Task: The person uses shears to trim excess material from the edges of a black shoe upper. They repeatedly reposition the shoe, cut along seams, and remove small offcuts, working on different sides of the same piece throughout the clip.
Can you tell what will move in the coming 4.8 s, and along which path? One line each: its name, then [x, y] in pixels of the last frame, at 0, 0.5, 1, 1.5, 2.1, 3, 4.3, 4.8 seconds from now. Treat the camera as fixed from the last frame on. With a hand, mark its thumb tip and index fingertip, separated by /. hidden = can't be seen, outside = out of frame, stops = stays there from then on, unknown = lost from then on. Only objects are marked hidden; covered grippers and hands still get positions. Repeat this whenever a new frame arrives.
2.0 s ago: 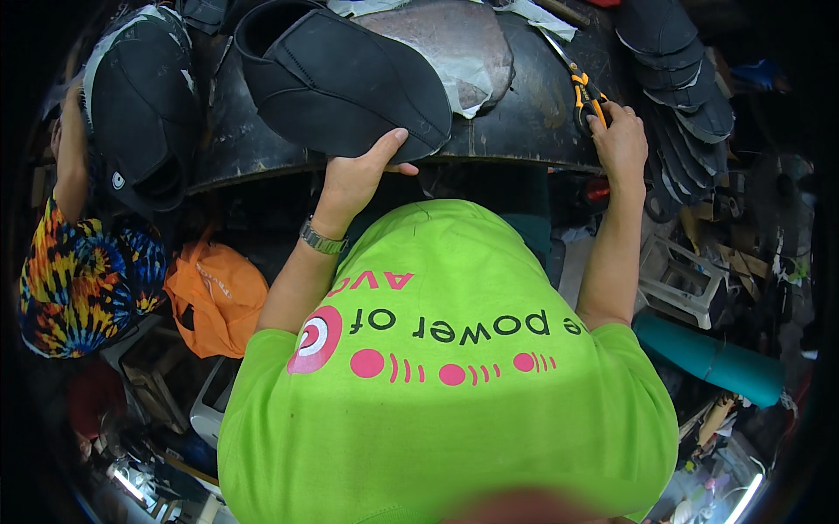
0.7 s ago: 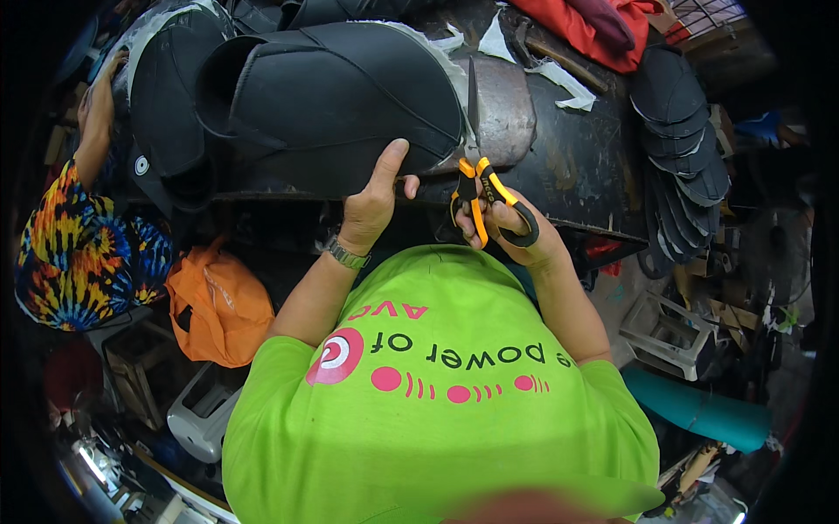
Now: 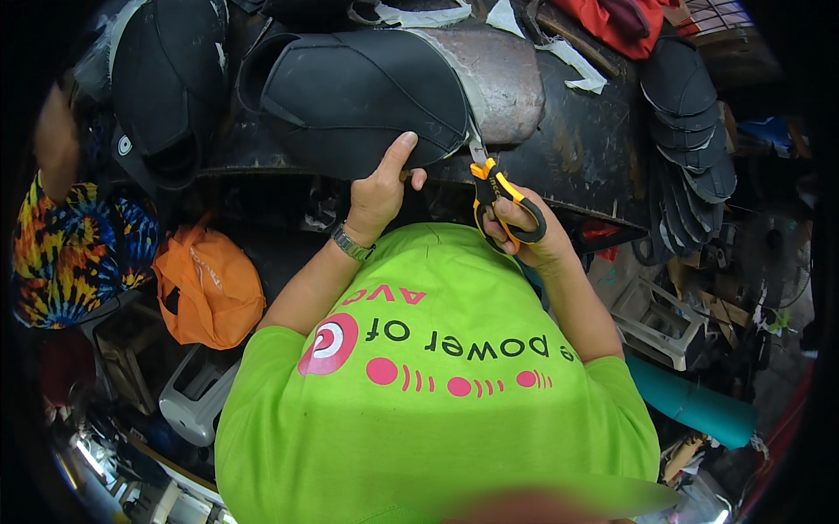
black shoe upper: [357, 102] [364, 114] [358, 126] [354, 131] [344, 137] [335, 144] stops
orange and black shears: [484, 168] [487, 167] [478, 171] [470, 183] [454, 181] [446, 180] [442, 178] [441, 174]
left hand: [405, 160]/[421, 135] [407, 175]/[415, 149] [398, 186]/[406, 179] [385, 203]/[393, 189] [369, 207]/[375, 191] [361, 210]/[372, 190] [354, 212]/[359, 189] [354, 216]/[359, 198]
right hand: [495, 198]/[476, 197] [501, 196]/[482, 203] [492, 194]/[479, 212] [506, 192]/[473, 225] [471, 203]/[454, 236] [465, 194]/[446, 228] [456, 196]/[447, 222] [446, 192]/[443, 215]

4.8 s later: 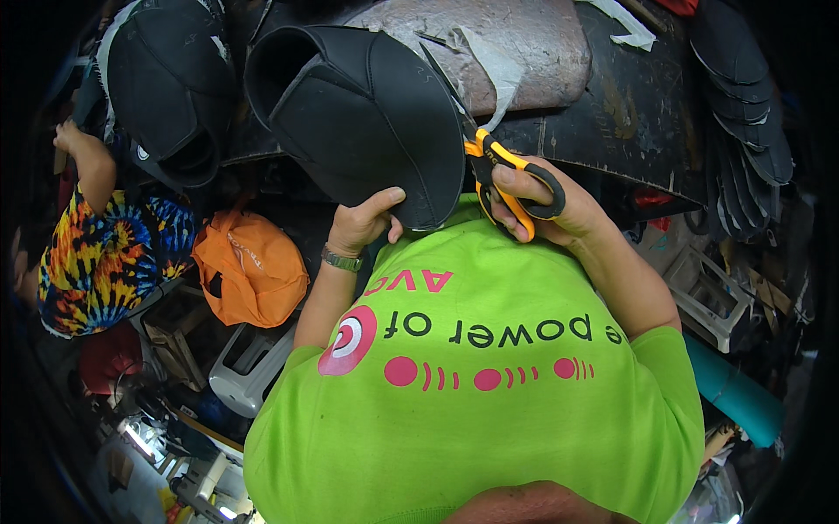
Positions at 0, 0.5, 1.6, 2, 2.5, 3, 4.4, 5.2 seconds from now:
black shoe upper: [361, 121] [366, 122] [348, 107] [362, 109] [361, 108] [367, 114] [495, 92] [473, 29]
orange and black shears: [481, 144] [493, 122] [504, 114] [501, 104] [507, 115] [511, 117] [631, 89] [703, 107]
left hand: [392, 189]/[396, 170] [393, 199]/[403, 170] [373, 202]/[378, 152] [378, 210]/[384, 162] [371, 211]/[380, 161] [372, 215]/[380, 166] [485, 230]/[493, 201] outside
right hand: [488, 166]/[487, 188] [497, 145]/[492, 169] [485, 167]/[522, 141] [491, 161]/[536, 137] [496, 171]/[537, 154] [501, 170]/[541, 157] [596, 115]/[586, 101] [685, 136]/[652, 124]

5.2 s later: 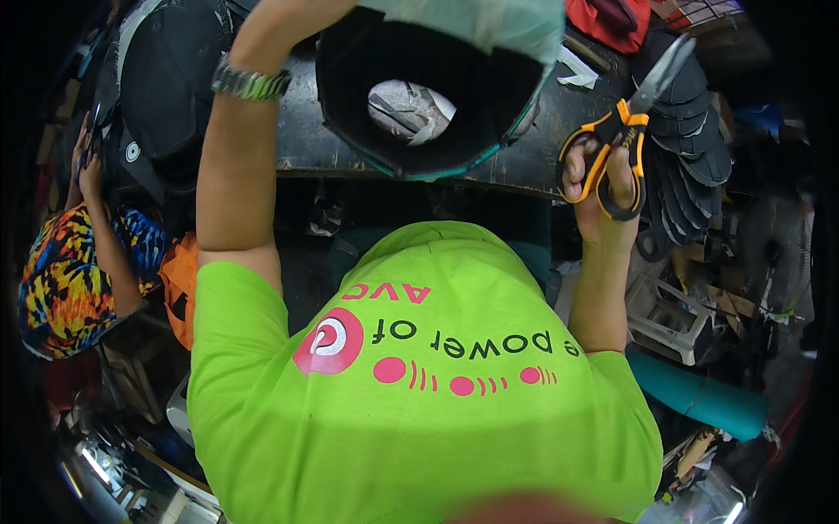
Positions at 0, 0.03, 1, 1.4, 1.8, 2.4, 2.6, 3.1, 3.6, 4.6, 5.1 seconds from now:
black shoe upper: [439, 72] [435, 76] [444, 96] [460, 92] [465, 131] stops
orange and black shears: [627, 121] [627, 122] [568, 121] [580, 125] [602, 170] [582, 154] [582, 153] [583, 162] [583, 164] [582, 167] [577, 175]
left hand: outside outside [382, 124]/[359, 139] [459, 105]/[489, 66] [468, 118]/[489, 86] [484, 111]/[490, 97] [487, 117]/[489, 101] [498, 111]/[493, 103] [498, 103]/[503, 98] stops
right hand: [612, 146]/[584, 143] [603, 151]/[581, 144] [549, 152]/[562, 154] [582, 164]/[597, 162] [621, 200]/[628, 185] [586, 181]/[604, 157] [591, 176]/[604, 153] [599, 181]/[602, 156] [596, 183]/[603, 162] [598, 182]/[606, 163] [589, 190]/[598, 169]

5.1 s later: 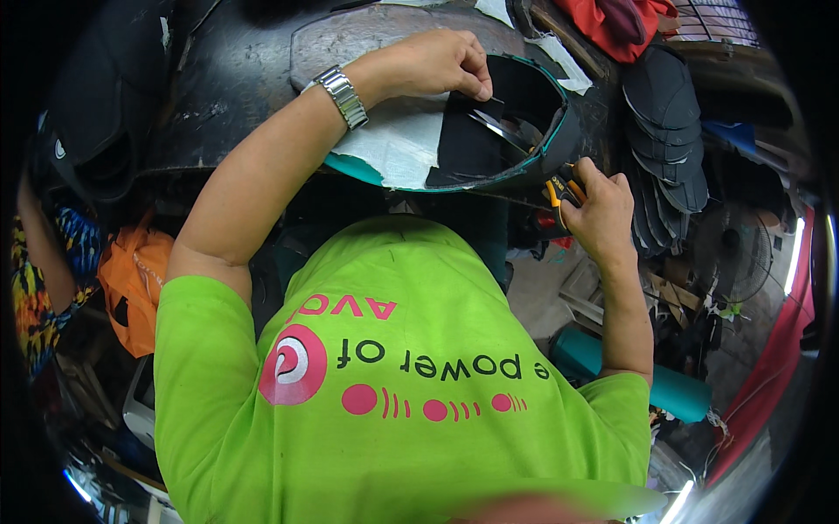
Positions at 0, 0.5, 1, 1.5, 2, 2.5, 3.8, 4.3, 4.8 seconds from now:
orange and black shears: [553, 183] [553, 184] [553, 183] [545, 190] [556, 183] [602, 151] [578, 157] [553, 200] [546, 192]
left hand: [483, 100]/[482, 92] [481, 95]/[476, 90] [482, 95]/[474, 89] [475, 94]/[469, 92] [462, 125]/[463, 88] [456, 112]/[472, 88] [449, 104]/[439, 93] [467, 96]/[449, 92] [467, 91]/[451, 87]
right hand: [563, 200]/[578, 182] [567, 206]/[579, 186] [552, 195]/[575, 181] [561, 209]/[575, 191] [571, 218]/[590, 205] [588, 188]/[614, 191] [569, 197]/[599, 194] [555, 232]/[578, 217] [564, 213]/[575, 195]

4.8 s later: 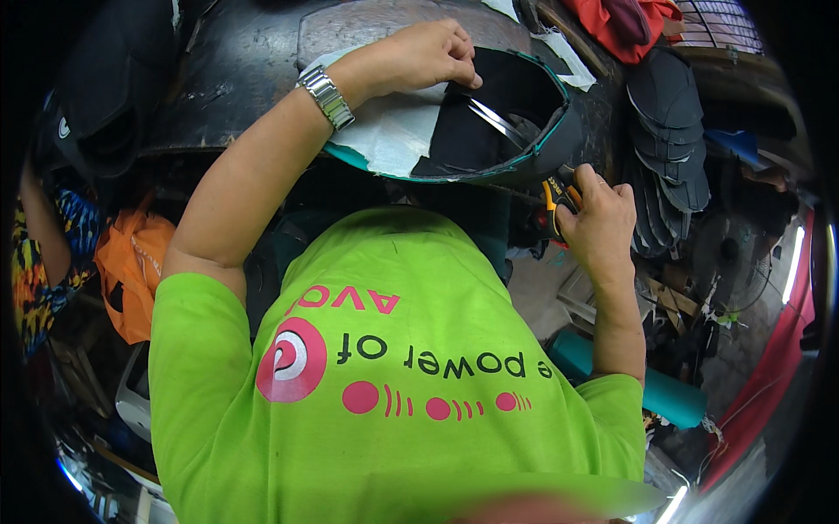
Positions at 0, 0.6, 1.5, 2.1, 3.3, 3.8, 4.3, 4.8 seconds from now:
black shoe upper: [443, 115] [443, 116] [434, 124] [426, 134] stops
orange and black shears: [549, 186] [547, 191] [623, 166] [571, 110] [567, 110] [578, 82] [566, 89] [557, 98]
left hand: [473, 82]/[457, 78] [478, 78]/[461, 77] [462, 103]/[465, 76] [444, 91]/[460, 83] [444, 97]/[453, 92] [445, 91]/[453, 86] stops
right hand: [566, 207]/[578, 189] [560, 203]/[572, 183] [624, 201]/[646, 198] [618, 134]/[614, 107] [609, 129]/[601, 100] [641, 96]/[616, 58] [624, 101]/[604, 68] [599, 107]/[592, 84]

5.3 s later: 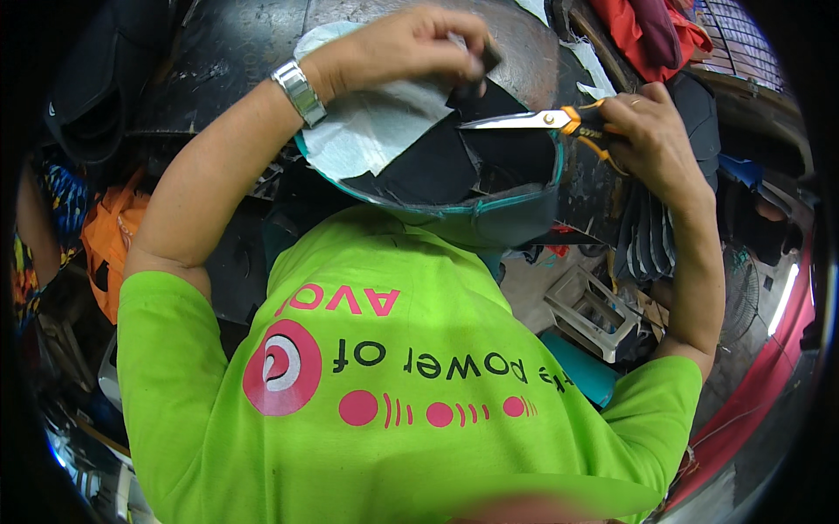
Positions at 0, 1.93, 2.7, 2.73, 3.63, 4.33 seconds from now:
black shoe upper: [430, 141] [463, 56] [456, 65] [457, 65] [444, 86] [442, 116]
orange and black shears: [569, 121] [618, 102] [540, 232] [539, 231] [494, 234] [504, 237]
left hand: [465, 80]/[469, 77] [449, 113]/[479, 67] [466, 94]/[475, 80] [467, 95]/[476, 79] [436, 116]/[445, 102] [410, 157]/[424, 148]
right hand: [608, 138]/[610, 119] [583, 126]/[581, 108] [555, 275]/[518, 257] [555, 273]/[518, 256] [525, 270]/[503, 259] [545, 241]/[486, 248]

